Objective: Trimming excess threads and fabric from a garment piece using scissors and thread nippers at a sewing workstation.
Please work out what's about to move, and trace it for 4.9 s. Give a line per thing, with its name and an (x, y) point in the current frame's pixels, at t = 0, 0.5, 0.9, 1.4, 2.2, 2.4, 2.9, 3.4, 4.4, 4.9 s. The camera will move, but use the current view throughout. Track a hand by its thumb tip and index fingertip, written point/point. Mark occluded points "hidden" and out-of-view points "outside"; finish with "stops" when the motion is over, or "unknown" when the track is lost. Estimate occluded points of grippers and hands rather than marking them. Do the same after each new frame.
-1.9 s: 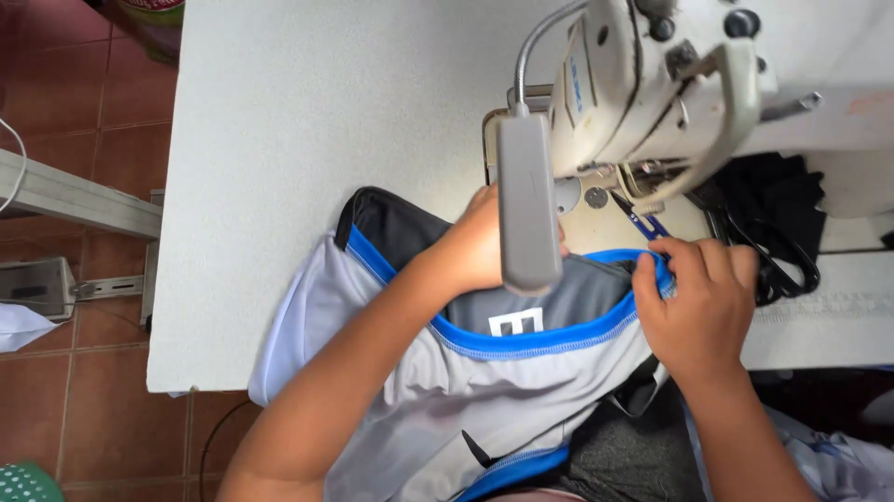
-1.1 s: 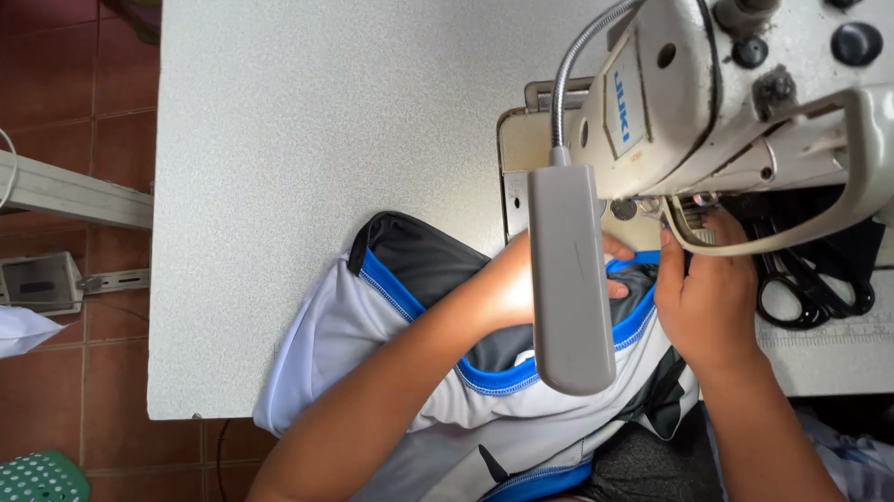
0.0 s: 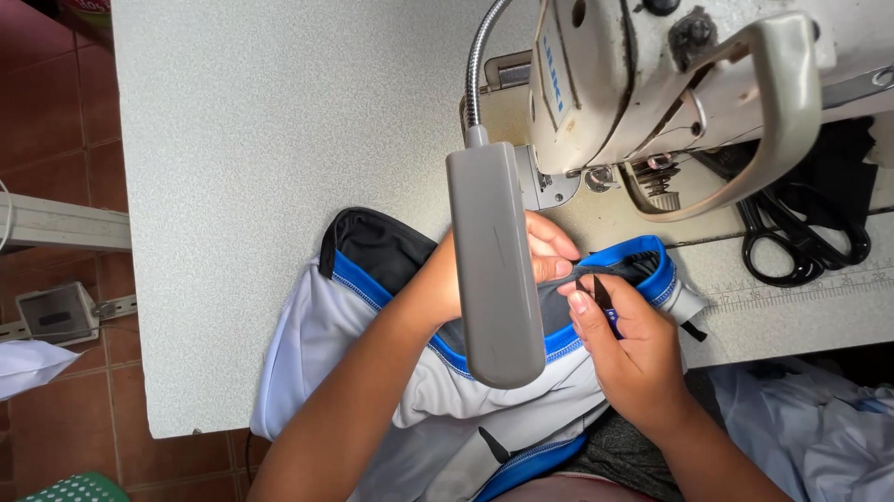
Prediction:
left hand: (569, 266)/(571, 256) (564, 267)/(566, 257) (570, 270)/(564, 264) (565, 268)/(569, 254) (565, 269)/(572, 257) (565, 268)/(570, 251) (562, 277)/(581, 236) (556, 251)/(572, 218) (576, 271)/(581, 215) (572, 276)/(579, 221)
right hand: (580, 301)/(566, 294) (580, 304)/(572, 292) (583, 303)/(577, 293) (585, 300)/(584, 290) (589, 298)/(582, 299) (583, 302)/(585, 294) (591, 298)/(588, 284) (590, 301)/(582, 284) (588, 302)/(587, 293) (597, 297)/(587, 305)

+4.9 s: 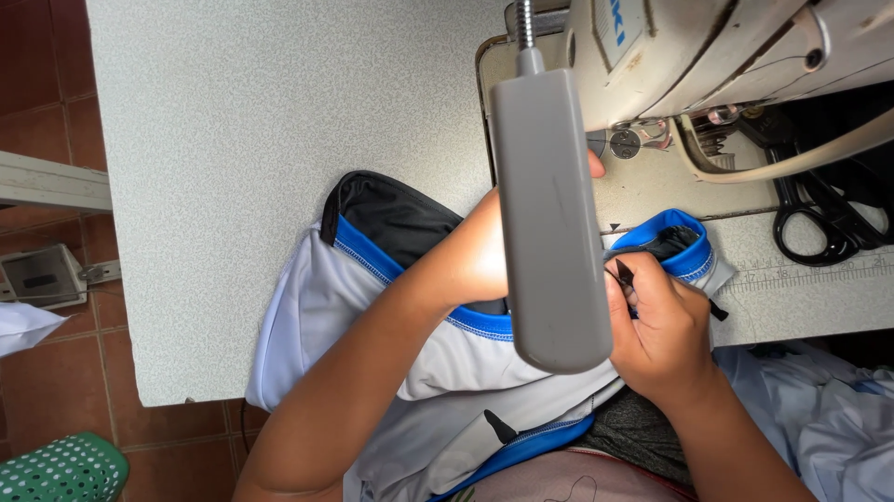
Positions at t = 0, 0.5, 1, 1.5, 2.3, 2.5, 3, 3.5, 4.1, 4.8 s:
gray and black garment with blue trim: (475, 349) (477, 347) (479, 347) (477, 347) (476, 349) (476, 349) (476, 349) (479, 351) (479, 357) (443, 363)
blue thread nippers: (627, 287) (618, 268) (634, 284) (635, 286) (638, 284) (633, 285) (637, 282) (654, 305) (676, 269) (638, 321)
left hand: (598, 246)/(605, 187) (603, 239)/(611, 186) (599, 234)/(609, 184) (608, 237)/(620, 191) (611, 238)/(622, 198) (604, 236)/(619, 197) (602, 237)/(616, 202) (608, 233)/(623, 204) (582, 249)/(609, 231) (600, 259)/(583, 211)
right hand: (617, 271)/(605, 279) (618, 268)/(605, 267) (618, 269)/(605, 271) (619, 271)/(608, 272) (623, 266)/(611, 273) (615, 270)/(608, 275) (622, 266)/(609, 272) (614, 264)/(622, 245) (639, 261)/(648, 253) (602, 319)/(618, 294)

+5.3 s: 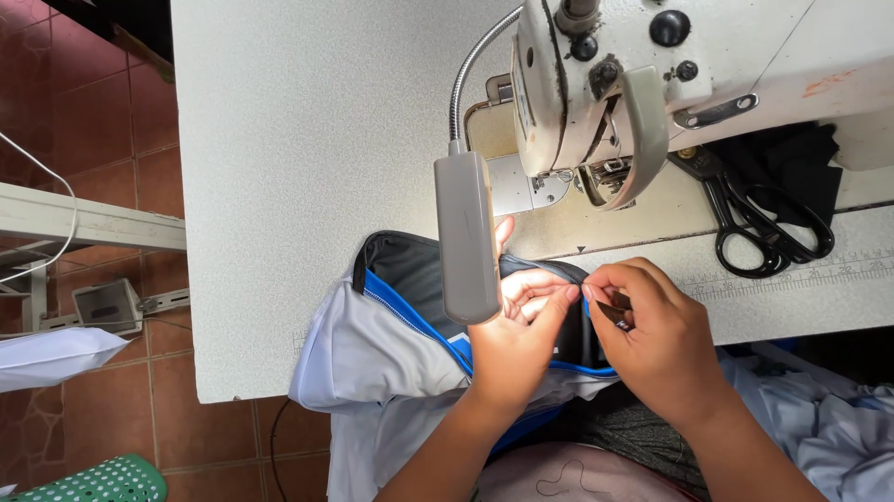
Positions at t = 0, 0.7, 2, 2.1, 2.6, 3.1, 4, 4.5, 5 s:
gray and black garment with blue trim: (447, 363) (448, 367) (451, 374) (453, 381) (421, 466) outside (528, 486) (531, 434) (530, 452)
blue thread nippers: (617, 312) (627, 313) (702, 232) stops
left hand: (570, 289)/(509, 224) (576, 289)/(551, 245) (584, 303)/(532, 236) (589, 310)/(544, 241) (545, 485)/(536, 416) outside (557, 422)/(551, 423) (514, 362)/(548, 322) (571, 353)/(572, 371)
right hand: (595, 296)/(593, 289) (600, 289)/(600, 291) (628, 289)/(627, 255) (602, 315)/(603, 305) (572, 491)/(559, 492) (585, 481)/(563, 479) (604, 382)/(586, 385) (632, 298)/(614, 307) (595, 378)/(595, 369)

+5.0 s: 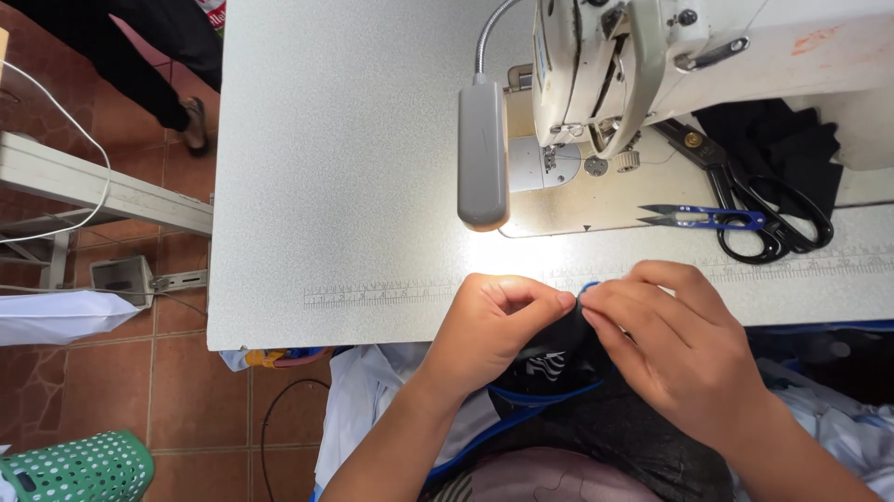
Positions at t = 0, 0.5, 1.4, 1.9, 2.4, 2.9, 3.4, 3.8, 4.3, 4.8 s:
gray and black garment with blue trim: (528, 383) (530, 385) (422, 402) (421, 402) (424, 404) (426, 404) (435, 398) (441, 409) (551, 391) (544, 388)
left hand: (573, 298)/(573, 317) (570, 300)/(566, 326) (587, 323)/(590, 348) (590, 329)/(595, 347) (602, 339)/(604, 362) (597, 328)/(605, 341) (578, 332)/(582, 346) (571, 356)/(574, 366) (555, 326)/(584, 319) (554, 341)/(555, 342)
right hand: (595, 310)/(595, 300) (604, 364)/(610, 359) (606, 324)/(614, 326) (615, 430)/(620, 437) (618, 334)/(631, 343) (659, 455)/(656, 452) (633, 365)/(612, 333) (597, 387)/(631, 402) (645, 317)/(646, 303) (664, 320)/(653, 338)

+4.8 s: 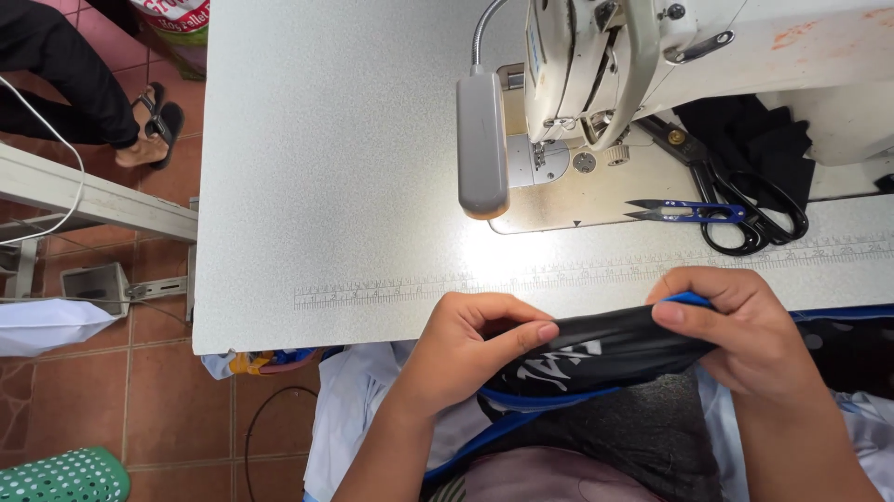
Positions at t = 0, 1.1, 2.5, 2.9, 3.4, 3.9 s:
gray and black garment with blue trim: (545, 379) (544, 377) (423, 405) (425, 406) (422, 405) (412, 414)
left hand: (555, 331)/(556, 333) (568, 296)/(543, 241) (581, 338)/(558, 275) (585, 350)/(562, 274) (586, 385)/(572, 327) (550, 334)/(572, 304)
right hand: (660, 308)/(649, 327) (618, 357)/(635, 358) (603, 344)/(602, 338) (602, 360)/(605, 357) (616, 376)/(607, 397) (559, 367)/(597, 330)

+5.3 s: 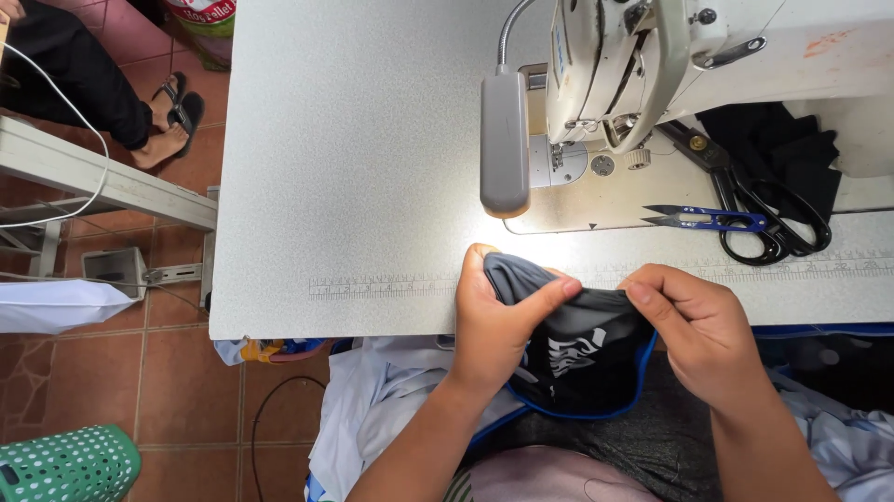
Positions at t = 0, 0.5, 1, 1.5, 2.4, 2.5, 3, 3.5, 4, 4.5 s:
gray and black garment with blue trim: (545, 365) (549, 371) (554, 380) (557, 380) (569, 387) (570, 388) (578, 389) (598, 386) (448, 398) (430, 400)
left hand: (577, 283)/(519, 269) (585, 304)/(529, 281) (597, 314)/(535, 288) (598, 311)/(534, 283) (604, 325)/(533, 302) (603, 325)/(532, 300) (607, 333)/(538, 311) (618, 341)/(550, 315) (608, 373)/(581, 345) (608, 395)/(570, 360)
right hand: (636, 286)/(621, 313) (662, 294)/(646, 318) (618, 306)/(622, 305) (633, 304)/(640, 302) (626, 307)/(635, 323) (632, 306)/(639, 332) (631, 320)/(638, 328) (708, 361)/(713, 375) (634, 374)/(646, 369) (679, 353)/(652, 323)

